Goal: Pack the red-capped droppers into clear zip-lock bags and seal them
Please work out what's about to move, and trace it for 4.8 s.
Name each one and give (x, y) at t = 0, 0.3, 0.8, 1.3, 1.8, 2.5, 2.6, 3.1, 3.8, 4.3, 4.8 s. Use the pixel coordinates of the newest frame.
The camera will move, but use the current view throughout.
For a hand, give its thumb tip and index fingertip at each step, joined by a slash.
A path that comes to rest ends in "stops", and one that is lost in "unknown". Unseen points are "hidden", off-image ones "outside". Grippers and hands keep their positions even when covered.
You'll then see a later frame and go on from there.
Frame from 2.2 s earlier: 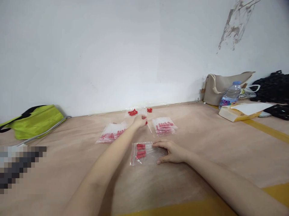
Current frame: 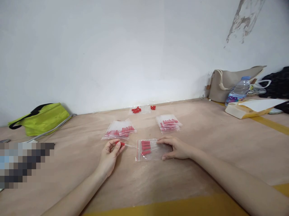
red-capped dropper: (127, 145) (133, 151) (138, 153) hidden hidden hidden hidden hidden hidden hidden hidden
clear zip-lock bag of red-capped droppers: (152, 149) (152, 150) (152, 149) (152, 149) (151, 147) (154, 156) (154, 156) (145, 142) (146, 137) (148, 135) (146, 133)
left hand: (121, 144)/(119, 141) (127, 150)/(124, 150) (137, 157)/(135, 153) (146, 159)/(142, 143) (138, 150)/(138, 143) (143, 154)/(146, 148) (144, 157)/(148, 153) (148, 146)/(143, 146) (142, 152)/(145, 141) (145, 147)/(146, 143) (144, 142)/(146, 143)
right hand: (165, 161)/(156, 143) (165, 161)/(157, 143) (165, 161)/(157, 143) (165, 162)/(157, 143) (164, 155)/(161, 141) (163, 152)/(159, 144) (163, 143)/(161, 140) (158, 131)/(159, 128) (155, 146)/(152, 142) (159, 140)/(157, 142) (158, 137)/(156, 139)

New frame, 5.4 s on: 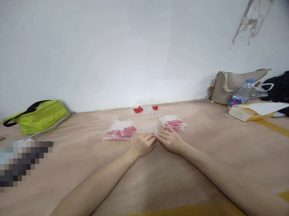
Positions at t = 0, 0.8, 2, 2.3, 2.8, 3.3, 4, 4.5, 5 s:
clear zip-lock bag of red-capped droppers: (149, 130) (149, 132) (151, 135) (155, 135) (156, 135) (154, 141) stops
clear zip-lock bag of red-capped droppers: (172, 121) (172, 121) (170, 121) (170, 121) (167, 122) (150, 127) stops
left hand: (155, 140)/(156, 140) (147, 141)/(146, 140) (153, 146)/(158, 138) (158, 148)/(161, 136) (153, 134)/(153, 125) (145, 135)/(147, 132) (141, 136)/(144, 134) (152, 136)/(154, 135) (151, 137)/(152, 138)
right hand: (159, 138)/(158, 139) (162, 137)/(160, 139) (173, 129)/(171, 120) (174, 126)/(170, 124) (168, 119)/(164, 119) (158, 133)/(154, 131) (161, 133)/(160, 134) (157, 134)/(157, 136) (156, 136)/(156, 137)

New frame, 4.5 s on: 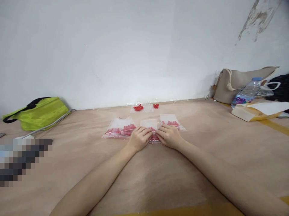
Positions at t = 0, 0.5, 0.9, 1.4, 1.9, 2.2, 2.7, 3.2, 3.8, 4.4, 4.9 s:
clear zip-lock bag of red-capped droppers: (150, 126) (150, 126) (151, 127) (151, 129) (155, 138) stops
clear zip-lock bag of red-capped droppers: (170, 121) (170, 121) (170, 121) (170, 121) (169, 121) (170, 123) (164, 122) (153, 126) (152, 127) stops
left hand: (152, 134)/(153, 134) (151, 136)/(151, 136) (144, 134)/(147, 134) (144, 139)/(144, 137) (152, 147)/(155, 134) (153, 147)/(157, 134) (153, 138)/(152, 126) (146, 133)/(149, 131) (143, 135)/(147, 133) (143, 134)/(146, 133) (151, 135)/(153, 134)
right hand: (157, 133)/(157, 134) (156, 135)/(156, 136) (161, 133)/(160, 134) (163, 133)/(163, 133) (172, 129)/(168, 124) (175, 121)/(174, 122) (168, 121)/(167, 121) (162, 132)/(159, 130) (165, 133)/(160, 133) (162, 131)/(159, 132) (157, 133)/(154, 133)

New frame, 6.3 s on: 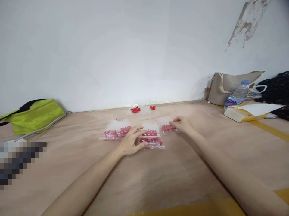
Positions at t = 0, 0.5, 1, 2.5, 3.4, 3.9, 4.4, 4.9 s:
clear zip-lock bag of red-capped droppers: (153, 145) (155, 146) (181, 135) (184, 136) stops
clear zip-lock bag of red-capped droppers: (153, 140) (154, 142) (179, 131) (182, 131) stops
clear zip-lock bag of red-capped droppers: (149, 130) (151, 131) (175, 126) (178, 125) stops
clear zip-lock bag of red-capped droppers: (166, 125) (168, 126) hidden (148, 129) (148, 128) (148, 127) (148, 129) (159, 121)
left hand: (146, 145)/(148, 132) (151, 149)/(154, 135) (183, 139)/(182, 130) (142, 138)/(143, 138) (146, 136)/(145, 137) (143, 133)/(140, 135) (142, 137)/(142, 138) (140, 133)/(139, 129)

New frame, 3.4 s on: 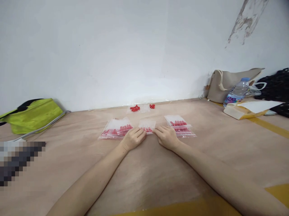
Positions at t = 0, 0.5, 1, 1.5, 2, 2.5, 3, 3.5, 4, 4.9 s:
clear zip-lock bag of red-capped droppers: (148, 127) (147, 125) (148, 127) (159, 119) (175, 119) stops
clear zip-lock bag of red-capped droppers: (123, 125) (123, 125) (123, 125) (124, 124) (124, 125) (142, 128) (149, 130) (147, 129) stops
left hand: (145, 135)/(145, 135) (143, 131)/(140, 133) (142, 135)/(142, 136) (140, 131)/(139, 127) (127, 132)/(131, 129) (144, 135)/(149, 131) (142, 139)/(147, 135) (143, 140)/(148, 132) (144, 140)/(149, 135) (149, 137)/(149, 137)
right hand: (157, 133)/(154, 133) (159, 129)/(156, 130) (156, 131)/(154, 125) (164, 120)/(164, 118) (180, 118)/(178, 116) (155, 135)/(152, 131) (157, 135)/(156, 135) (158, 136)/(152, 134) (159, 133)/(158, 135) (154, 135)/(152, 135)

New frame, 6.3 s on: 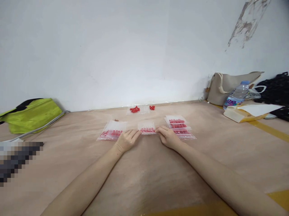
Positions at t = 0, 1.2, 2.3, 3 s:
clear zip-lock bag of red-capped droppers: (147, 127) (147, 130) (161, 127) (171, 127)
clear zip-lock bag of red-capped droppers: (116, 130) (116, 130) (118, 131) (136, 133)
left hand: (138, 134)/(141, 133) (140, 137)/(138, 140) (125, 131)/(124, 125) (147, 140)/(143, 130)
right hand: (160, 133)/(155, 134) (156, 132)/(158, 135) (166, 132)/(162, 128) (167, 137)/(167, 130)

